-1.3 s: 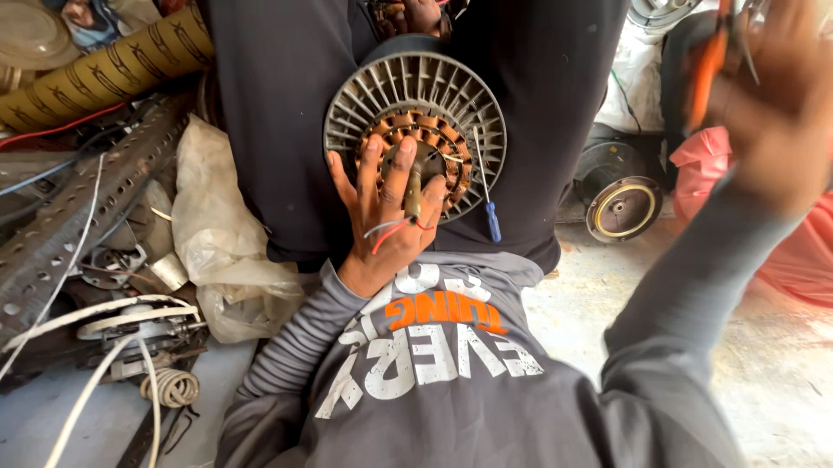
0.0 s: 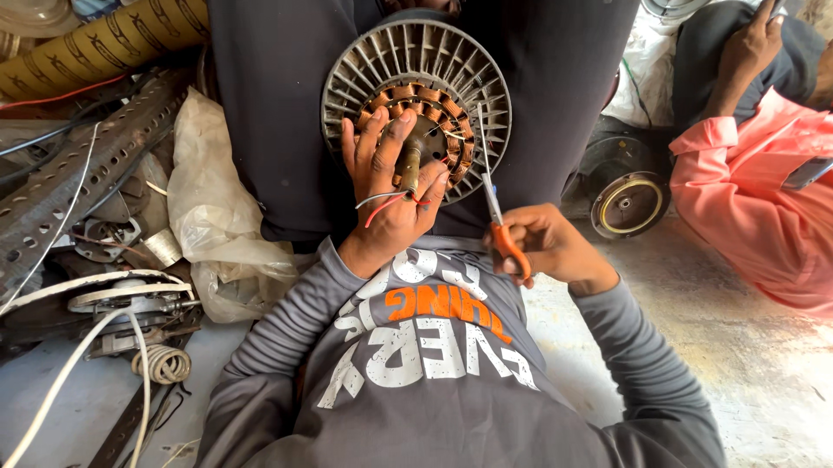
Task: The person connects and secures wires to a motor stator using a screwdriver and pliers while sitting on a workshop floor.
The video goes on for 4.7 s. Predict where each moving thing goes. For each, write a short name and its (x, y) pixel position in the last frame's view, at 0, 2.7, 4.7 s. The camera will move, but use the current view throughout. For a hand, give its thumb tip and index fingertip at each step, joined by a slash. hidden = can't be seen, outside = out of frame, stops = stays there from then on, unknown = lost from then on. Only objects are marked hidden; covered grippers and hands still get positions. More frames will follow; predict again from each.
orange-handled scissors: (501, 231) hidden (539, 222)
red, grey and black stator lead wires: (385, 203) (412, 186) (376, 172)
left hand: (444, 175)/(440, 167) (423, 172)/(430, 151) (409, 184)/(379, 130)

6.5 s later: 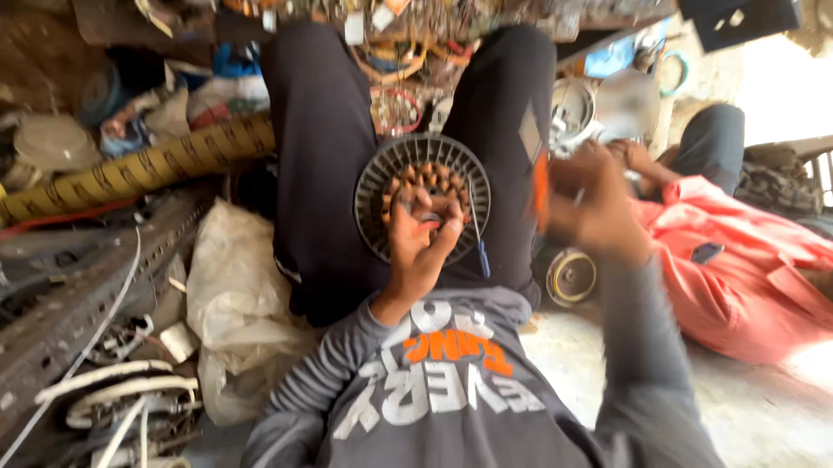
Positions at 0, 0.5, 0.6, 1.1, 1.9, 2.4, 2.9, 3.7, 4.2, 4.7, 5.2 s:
orange-handled scissors: (540, 179) (472, 249) (474, 250) (480, 250) (508, 208) (504, 212) (508, 211) (506, 201) stops
red, grey and black stator lead wires: (427, 220) (429, 226) (429, 226) (427, 227) (432, 236) (429, 230) (430, 231) (442, 232) (434, 227) stops
left hand: (456, 223)/(433, 203) (456, 230)/(429, 211) (456, 230)/(429, 212) (457, 234)/(430, 221) (429, 253)/(405, 226) (458, 242)/(453, 229) (453, 240)/(449, 231) (452, 236)/(447, 225) (448, 238)/(447, 233) (444, 239)/(453, 239) (447, 244)/(452, 241)
right hand: (552, 199)/(547, 172) (472, 280)/(471, 242) (479, 277)/(477, 245) (485, 284)/(486, 253) (505, 234)/(528, 226) (507, 244)/(525, 215) (504, 238)/(510, 227) (439, 240)/(450, 235) (493, 237)/(489, 226) (472, 250)/(463, 239) (472, 251)/(461, 236)

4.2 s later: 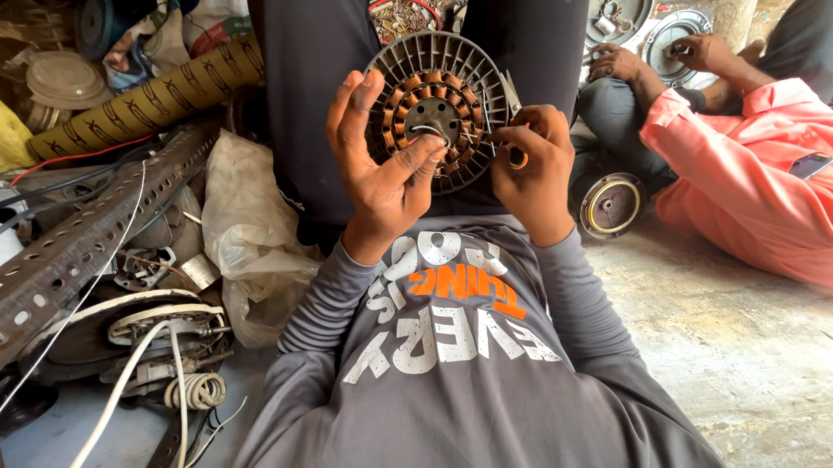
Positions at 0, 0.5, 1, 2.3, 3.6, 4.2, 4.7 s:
left hand: (443, 148)/(441, 141) (439, 150)/(448, 147) (441, 155)/(446, 150) (441, 149)/(441, 142) (442, 140)/(439, 134) (441, 140)/(440, 132) (391, 155)/(385, 147)
right hand: (500, 152)/(495, 138) (477, 169)/(466, 155) (476, 169)/(463, 151) (452, 153)/(456, 140) (475, 133)/(493, 127) (500, 141)/(513, 139) (502, 145)/(509, 138)

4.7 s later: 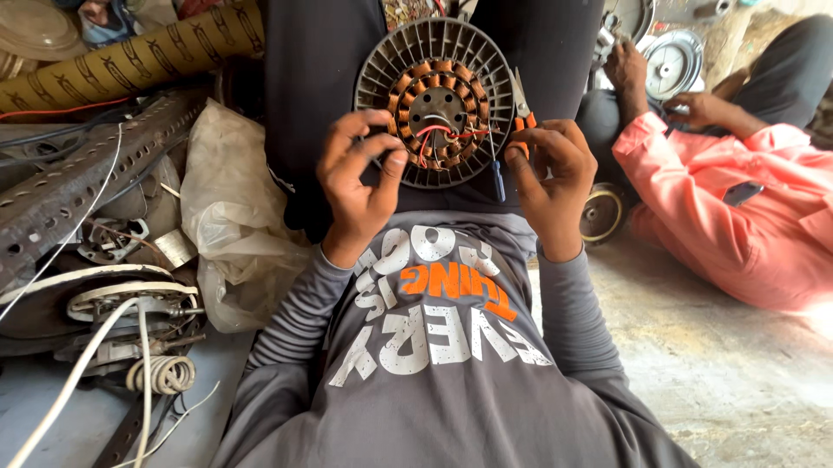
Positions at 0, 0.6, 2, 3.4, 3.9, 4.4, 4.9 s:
red, grey and black stator lead wires: (436, 129) (439, 126) (448, 125) (451, 119) (441, 127) (430, 125) (426, 125)
left hand: (402, 150)/(396, 141) (425, 177)/(428, 152) (433, 136)/(429, 129) (440, 157)/(442, 142) (446, 161)/(464, 139) (442, 159)/(466, 132) (448, 162)/(472, 140)
right hand: (513, 150)/(521, 144) (447, 185)/(454, 160) (454, 160)/(459, 149) (473, 156)/(476, 144) (460, 167)/(462, 155) stops

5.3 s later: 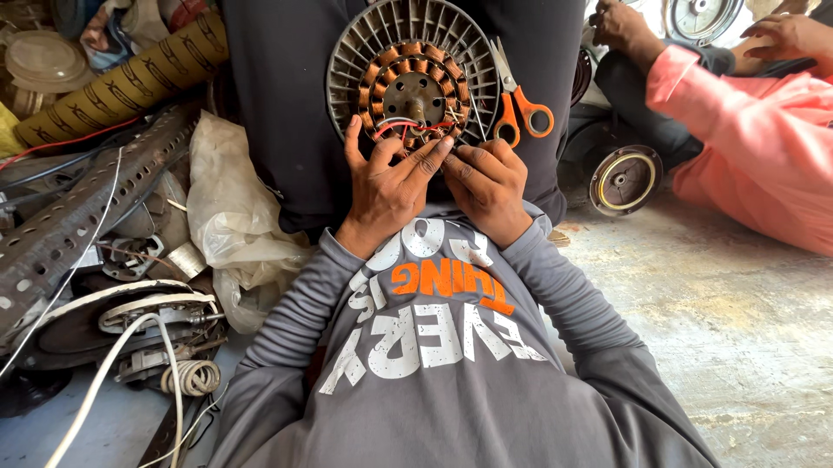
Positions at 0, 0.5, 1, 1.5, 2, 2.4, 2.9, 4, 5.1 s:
orange-handled scissors: (512, 91) (512, 91) (512, 91) (512, 91) (512, 91) (512, 91) (524, 110) (429, 181) (434, 181)
left hand: (431, 162)/(448, 137) (414, 158)/(417, 138) (421, 163)/(423, 152) (420, 163)/(423, 152) (425, 165)/(424, 160) (416, 165)/(414, 155) (410, 155)/(410, 149) (415, 149)/(412, 136) (423, 151)/(419, 136)
right hand: (448, 168)/(443, 154) (456, 171)/(457, 163) (433, 180)/(434, 165) (429, 172)/(430, 161) (442, 182)/(446, 177) (493, 154)/(502, 140) (510, 148)/(525, 114) (426, 219)/(435, 183) (431, 220)/(434, 191)

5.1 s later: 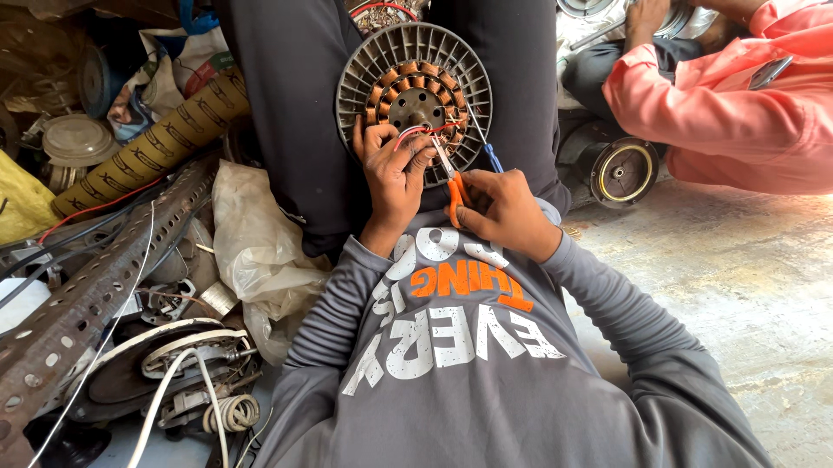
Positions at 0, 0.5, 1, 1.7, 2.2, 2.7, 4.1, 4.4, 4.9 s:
orange-handled scissors: (453, 178) (454, 179) (454, 178) (455, 176) (503, 122) (499, 142) (476, 115) stops
red, grey and black stator lead wires: (413, 131) (415, 131) (416, 133) (418, 133) (416, 133) (424, 131) stops
right hand: (455, 213)/(455, 186) (453, 213)/(460, 195) (456, 208)/(457, 186) (458, 207)/(459, 171) (499, 153)/(517, 143) (500, 170)/(514, 163) (454, 163)/(444, 143) (458, 162)/(453, 146) (448, 157)/(446, 145)

